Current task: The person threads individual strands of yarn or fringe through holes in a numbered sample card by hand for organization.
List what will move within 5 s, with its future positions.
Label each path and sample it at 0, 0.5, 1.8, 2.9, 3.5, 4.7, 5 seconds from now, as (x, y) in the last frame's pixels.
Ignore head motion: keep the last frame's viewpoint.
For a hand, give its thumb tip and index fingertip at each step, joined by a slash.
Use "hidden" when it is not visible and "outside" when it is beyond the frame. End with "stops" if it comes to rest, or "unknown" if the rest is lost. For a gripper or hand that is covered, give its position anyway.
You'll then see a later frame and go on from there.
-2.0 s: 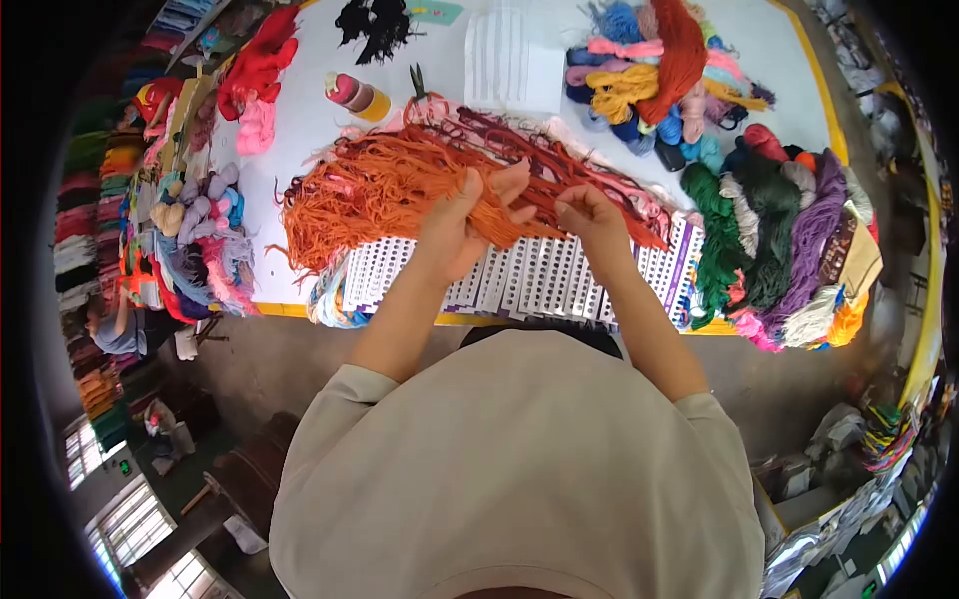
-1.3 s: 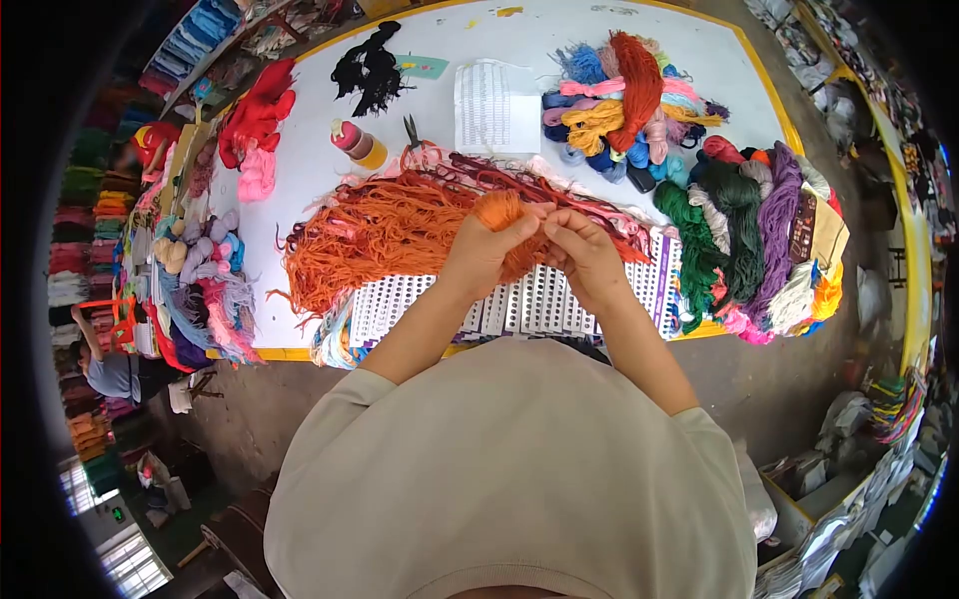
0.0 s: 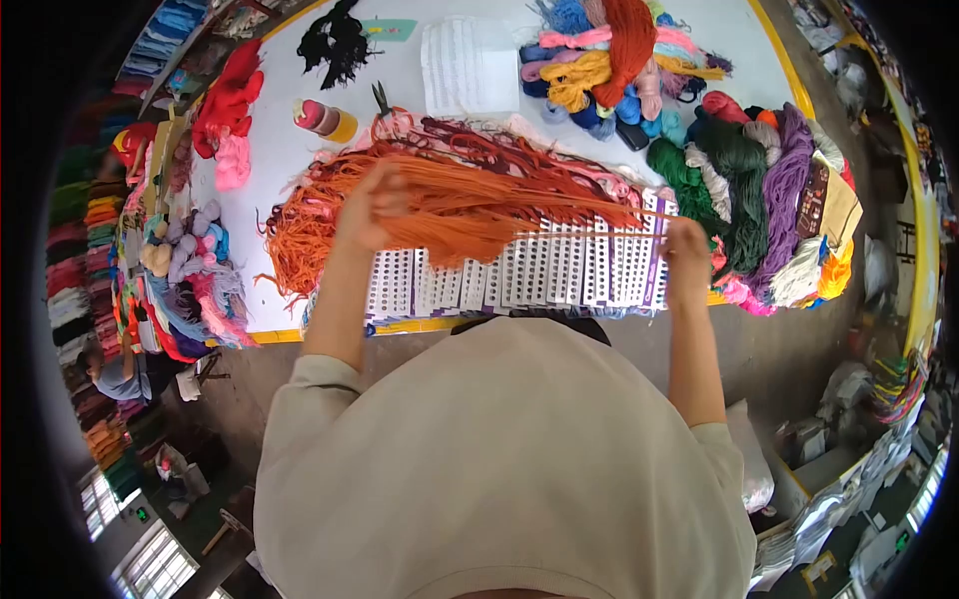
orange yarn bundle: (412, 207) (408, 198) (457, 191) (397, 199) (371, 223) (382, 226) (388, 223)
orange yarn strand: (602, 231) (704, 319) (559, 223) (520, 214) hidden hidden hidden
left hand: (387, 163)/(391, 169) (343, 180)/(358, 175) (552, 212)/(559, 217) (451, 175)/(493, 171) (463, 194)/(509, 195) (490, 203)/(523, 194) (502, 205)/(523, 200)
right hand: (673, 224)/(670, 223) (771, 284)/(769, 276) (564, 230)/(569, 226) (529, 200)/(528, 192) (524, 207)/(520, 210) (519, 219)/(515, 220) (540, 206)/(532, 207)

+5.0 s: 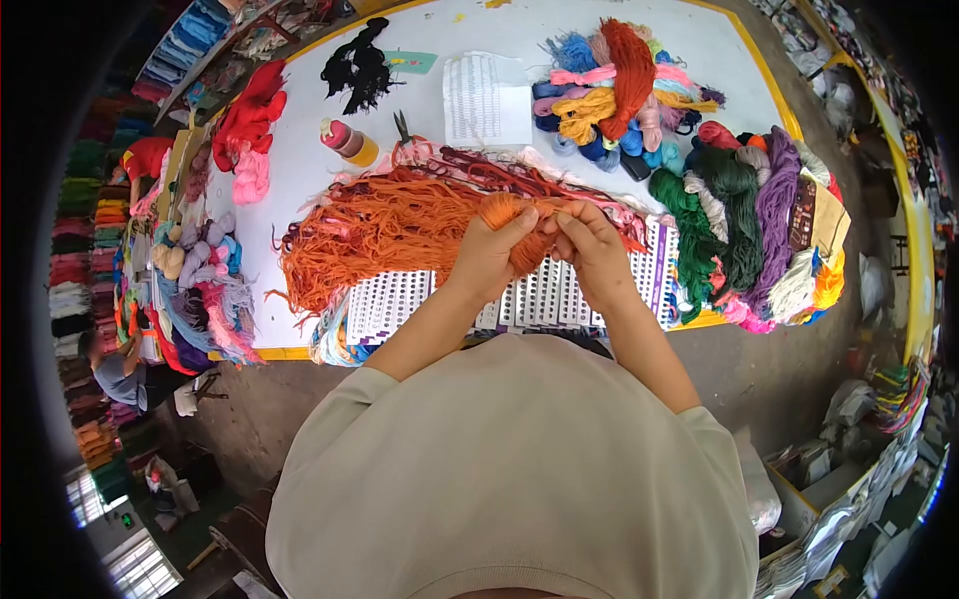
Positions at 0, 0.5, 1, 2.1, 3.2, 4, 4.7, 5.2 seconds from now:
orange yarn bundle: (427, 223) (435, 218) (438, 208) (469, 218) (474, 224) (458, 193) (420, 226) (421, 229)
orange yarn strand: hidden hidden (571, 205) (666, 281) (581, 255) (554, 231) hidden hidden
left hand: (532, 211)/(549, 208) (548, 210)/(558, 204) (494, 183)/(505, 184) (578, 249)/(575, 261) (578, 265)/(577, 267) (510, 181)/(533, 188) (526, 211)/(547, 209) (514, 202)/(543, 207)
right hand: (564, 214)/(556, 216) (555, 218)/(550, 215) (604, 211)/(598, 215) (589, 248)/(590, 247) (585, 252)/(583, 248) (567, 226)/(569, 224) (549, 227)/(547, 224) (568, 221)/(562, 219)

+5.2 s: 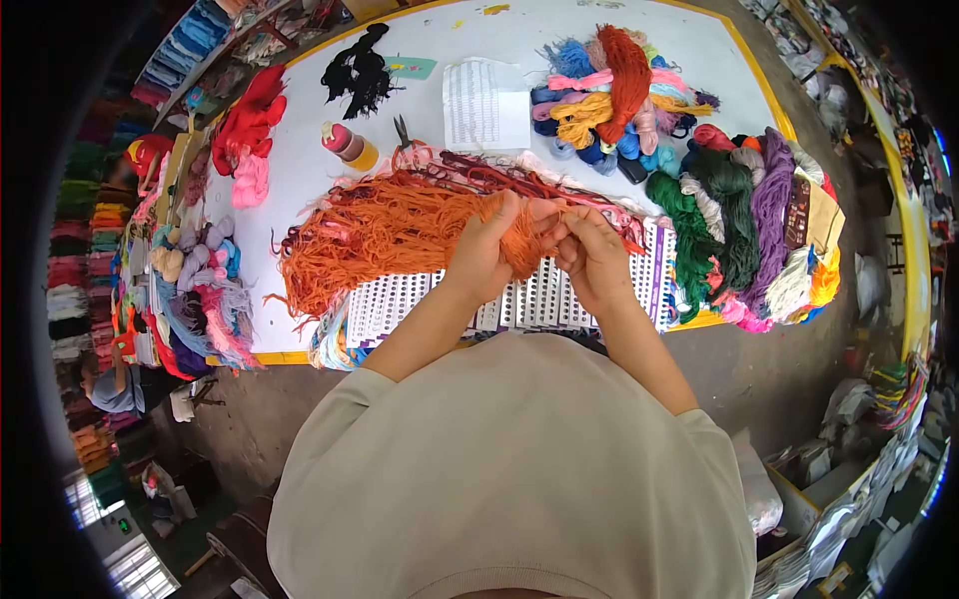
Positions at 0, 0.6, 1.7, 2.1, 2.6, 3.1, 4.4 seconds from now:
orange yarn bundle: (427, 226) (429, 224) (437, 218) (415, 237) (456, 228) (482, 225) (461, 214)
orange yarn strand: hidden hidden (557, 241) (662, 293) (674, 298) (672, 295) (568, 240)
left hand: (518, 200)/(546, 204) (523, 201)/(556, 204) (518, 191)/(534, 193) (302, 221)/(307, 209) (573, 249)/(574, 258) (586, 259)/(584, 266) (429, 180)/(434, 187)
right hand: (571, 219)/(565, 217) (547, 231)/(544, 227) (578, 239)/(573, 242) (780, 316)/(781, 318) (612, 253)/(612, 252) (595, 253)/(598, 251) (589, 269)/(593, 261)

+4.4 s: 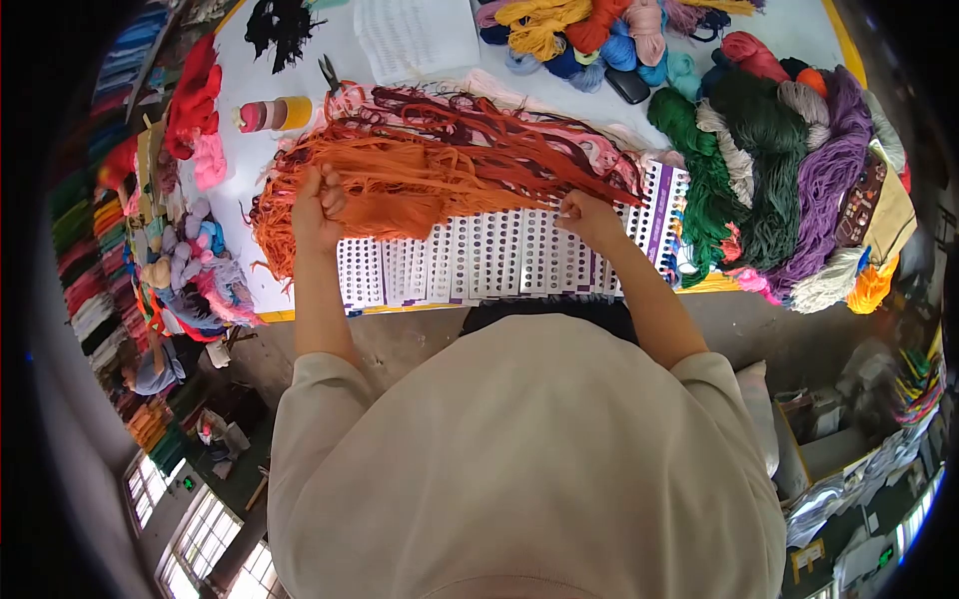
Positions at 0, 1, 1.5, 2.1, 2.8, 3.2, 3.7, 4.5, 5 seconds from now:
orange yarn bundle: (375, 193) (289, 314) (289, 326) (291, 327) (364, 237) (360, 200) (412, 189) (429, 181) (423, 181)
orange yarn strand: hidden hidden hidden hidden (578, 244) (733, 308) (575, 200) (559, 202) (572, 216)
left hand: (326, 167)/(334, 172) (370, 316)/(411, 283) (364, 327)/(395, 312) (358, 324)/(401, 310) (323, 204)/(334, 201) (221, 215)/(227, 209) (569, 213)/(563, 225) (528, 193)/(533, 201) (582, 218)/(587, 217)
right hand: (558, 226)/(567, 212) (416, 322)/(419, 313) (430, 326)/(424, 315) (429, 326)/(423, 321) (695, 285)/(687, 276) (843, 370)/(840, 365) (582, 203)/(585, 199) (579, 207)/(587, 202) (574, 211)/(577, 205)

